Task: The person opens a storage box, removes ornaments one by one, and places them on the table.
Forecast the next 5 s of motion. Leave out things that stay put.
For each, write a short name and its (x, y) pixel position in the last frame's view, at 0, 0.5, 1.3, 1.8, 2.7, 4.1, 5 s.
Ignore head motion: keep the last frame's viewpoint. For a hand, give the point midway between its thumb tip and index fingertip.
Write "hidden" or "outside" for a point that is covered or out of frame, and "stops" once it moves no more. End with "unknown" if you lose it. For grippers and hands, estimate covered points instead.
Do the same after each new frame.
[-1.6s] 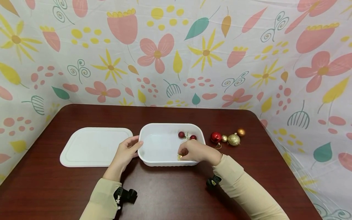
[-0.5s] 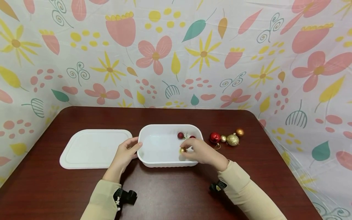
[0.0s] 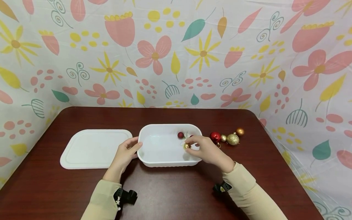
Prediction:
small shiny gold ball ornament: (187, 147) (194, 142) (212, 141) (221, 144) (223, 147) hidden (224, 146)
right hand: (191, 147) (199, 144) (217, 141) (227, 144) (229, 147) (210, 132) (190, 134)

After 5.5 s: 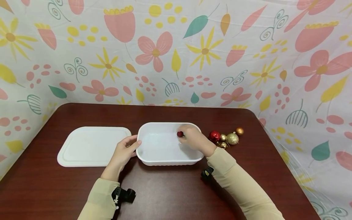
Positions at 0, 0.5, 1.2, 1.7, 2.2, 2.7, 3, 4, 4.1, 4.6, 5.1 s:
small dark red ball ornament: (180, 134) (180, 136) (179, 136) (182, 137) (185, 137) (192, 138) (196, 137) (217, 134) (218, 135) (230, 136) (238, 137)
right hand: (184, 136) (185, 138) (184, 137) (186, 137) (190, 137) (197, 138) (200, 137) (221, 135) (223, 135) (233, 135) (243, 136)

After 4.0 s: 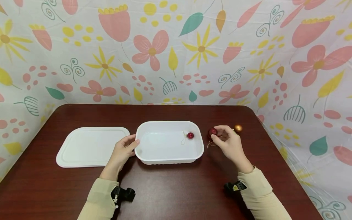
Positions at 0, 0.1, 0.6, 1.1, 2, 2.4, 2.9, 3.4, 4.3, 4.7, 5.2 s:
small dark red ball ornament: (213, 132) (215, 132) (227, 133) (235, 134) (233, 144) (231, 146) (230, 144) (224, 150) (224, 150) (224, 150) hidden
right hand: (219, 133) (221, 133) (231, 133) (241, 133) (238, 143) (237, 145) (236, 143) (236, 141) (226, 137) (217, 135) (210, 135)

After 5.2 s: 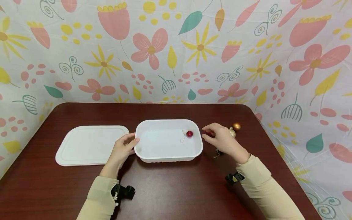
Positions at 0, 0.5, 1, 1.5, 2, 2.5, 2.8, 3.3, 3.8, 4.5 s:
small dark red ball ornament: (189, 134) (189, 134) (189, 134) hidden hidden hidden hidden hidden (190, 135) (203, 133)
right hand: (208, 133) (200, 132) (192, 135) (191, 138) (192, 137) (191, 136) (190, 133) (190, 135) (194, 133) (209, 131)

